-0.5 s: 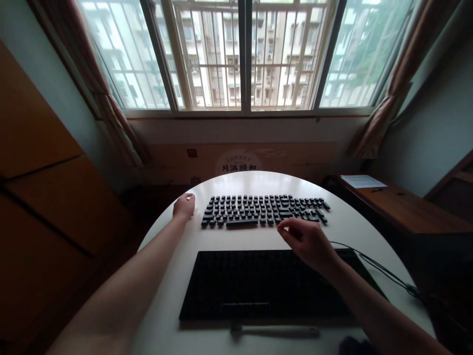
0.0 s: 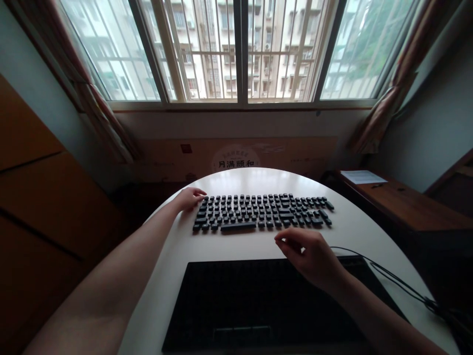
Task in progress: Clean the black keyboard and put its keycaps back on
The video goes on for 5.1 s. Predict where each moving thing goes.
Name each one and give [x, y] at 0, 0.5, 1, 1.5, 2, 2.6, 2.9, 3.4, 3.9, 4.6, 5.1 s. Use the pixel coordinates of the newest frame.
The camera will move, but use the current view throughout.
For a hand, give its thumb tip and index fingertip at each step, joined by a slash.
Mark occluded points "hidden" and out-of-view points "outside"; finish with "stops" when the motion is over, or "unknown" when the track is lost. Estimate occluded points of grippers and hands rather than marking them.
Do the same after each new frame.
black keycap: [205, 197] [206, 198] [197, 189] [187, 256] [192, 268] [191, 269] [191, 269] [191, 268] [191, 268] [192, 269] hidden
left hand: [207, 198]/[206, 196] [209, 199]/[208, 198] [203, 191]/[201, 190] [187, 259]/[191, 253] [189, 269]/[194, 263] [190, 270]/[195, 266] [191, 271]/[196, 266] [190, 272]/[193, 270] [191, 271]/[194, 270] [200, 264]/[197, 268] [192, 271]/[196, 270]
right hand: [279, 243]/[276, 246] [278, 246]/[275, 249] [278, 248]/[276, 250] [278, 251]/[276, 252] [279, 251]/[276, 251] [280, 253]/[277, 254] [280, 254]/[277, 255] [277, 257]/[274, 258] [277, 258]/[272, 260] [273, 258]/[269, 259] [229, 221]/[227, 225]

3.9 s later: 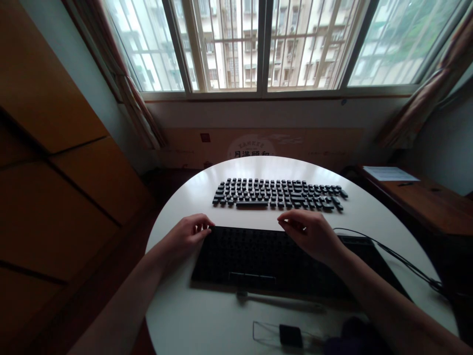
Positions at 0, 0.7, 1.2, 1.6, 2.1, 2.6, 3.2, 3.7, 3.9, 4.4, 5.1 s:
black keycap: [234, 180] [234, 180] [234, 180] [234, 180] [228, 180] [221, 194] [223, 227] [223, 229] [223, 230] [223, 231] hidden
left hand: [211, 230]/[212, 230] [218, 226]/[215, 230] [212, 229]/[214, 232] [214, 226]/[213, 231] [213, 222]/[212, 230] [214, 218]/[203, 224] [214, 213]/[199, 218] [215, 213]/[200, 218] [216, 214]/[201, 219] [216, 216]/[203, 221] [227, 225]/[218, 226]
right hand: [283, 224]/[279, 226] [280, 226]/[276, 227] [244, 194]/[241, 197] [229, 176]/[231, 172] [224, 178]/[225, 175] [215, 193]/[217, 190] [223, 228]/[224, 224] [225, 230]/[219, 227] [226, 232]/[217, 229] [225, 234]/[212, 213] [235, 213]/[226, 213]

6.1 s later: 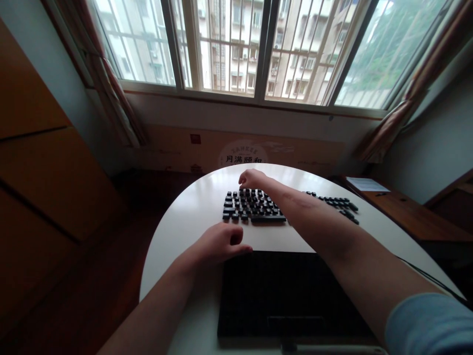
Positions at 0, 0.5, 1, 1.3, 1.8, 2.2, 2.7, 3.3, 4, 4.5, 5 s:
black keycap: [242, 188] [241, 189] [240, 178] [266, 233] [261, 256] [261, 256] [260, 256] [261, 255] hidden hidden [256, 255]
left hand: [251, 250]/[235, 248] [251, 250]/[235, 248] [251, 239]/[234, 247] [252, 241]/[234, 248] [250, 240]/[233, 248] [250, 238]/[232, 247] [250, 238]/[232, 247] [251, 241]/[234, 248] [258, 250]/[243, 248] [257, 248]/[241, 250] [253, 230]/[236, 246]
right hand: [239, 186]/[241, 184] [240, 188]/[241, 185] [239, 180]/[238, 178] [261, 230]/[255, 224] [258, 255]/[253, 254] [257, 256]/[255, 255] [256, 255]/[256, 254] [257, 256]/[262, 249] [262, 181]/[257, 180] [247, 188]/[248, 185] [245, 187]/[246, 183]

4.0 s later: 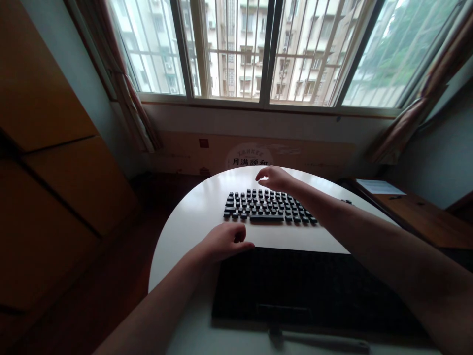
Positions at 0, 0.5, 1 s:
left hand: [253, 246]/[240, 244] [252, 244]/[238, 245] [247, 227]/[233, 241]
right hand: [261, 182]/[256, 182] [248, 189]/[250, 186] [247, 188]/[248, 185]

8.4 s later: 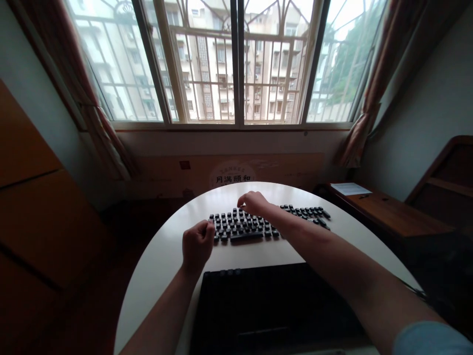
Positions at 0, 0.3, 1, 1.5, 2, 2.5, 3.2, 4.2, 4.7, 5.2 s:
black keycap: [235, 210] [235, 209] [233, 198] [249, 267] [249, 272] [250, 272] [255, 273] hidden hidden hidden
black keycap: [243, 209] [243, 209] [243, 209] [243, 209] [243, 209] [243, 209] [243, 209] [243, 209] [241, 208] [265, 249]
left hand: [211, 222]/[205, 240] [209, 219]/[204, 237] [214, 220]/[208, 238] [235, 239]/[225, 250] [243, 266]/[231, 265] [247, 265]/[237, 269] [251, 269]/[234, 267] [254, 271]/[239, 272] stops
right hand: [240, 207]/[239, 206] [233, 208]/[233, 205] [237, 200]/[233, 200] [258, 269]/[247, 271] [253, 275]/[246, 281] [255, 272]/[253, 266] [254, 270]/[242, 243] [240, 208]/[241, 205] [237, 206]/[238, 203] [266, 248]/[261, 246]

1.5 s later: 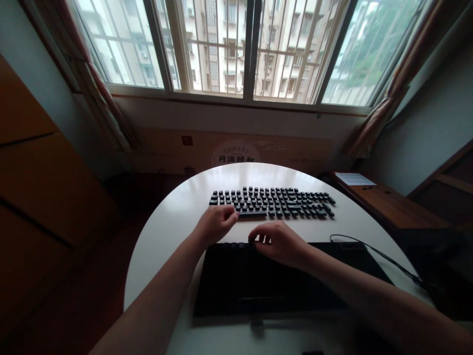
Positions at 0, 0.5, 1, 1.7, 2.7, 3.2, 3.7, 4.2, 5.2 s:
black keycap: [245, 188] [245, 188] [245, 188] [245, 188] [245, 188] [243, 187] [268, 227] [260, 245] hidden
left hand: [238, 215]/[227, 225] [244, 240]/[232, 238] [249, 240]/[238, 243] [252, 244]/[234, 241] [255, 246]/[239, 246] [253, 244]/[239, 246] [254, 244]/[237, 244] [253, 242]/[237, 245] [266, 241]/[248, 242]
right hand: [259, 245]/[249, 246] [254, 249]/[247, 255] [255, 247]/[254, 242] [255, 245]/[245, 219] [243, 187]/[243, 184] [240, 185]/[241, 182] [270, 226]/[264, 223] [267, 248]/[258, 249] [275, 221]/[273, 222]

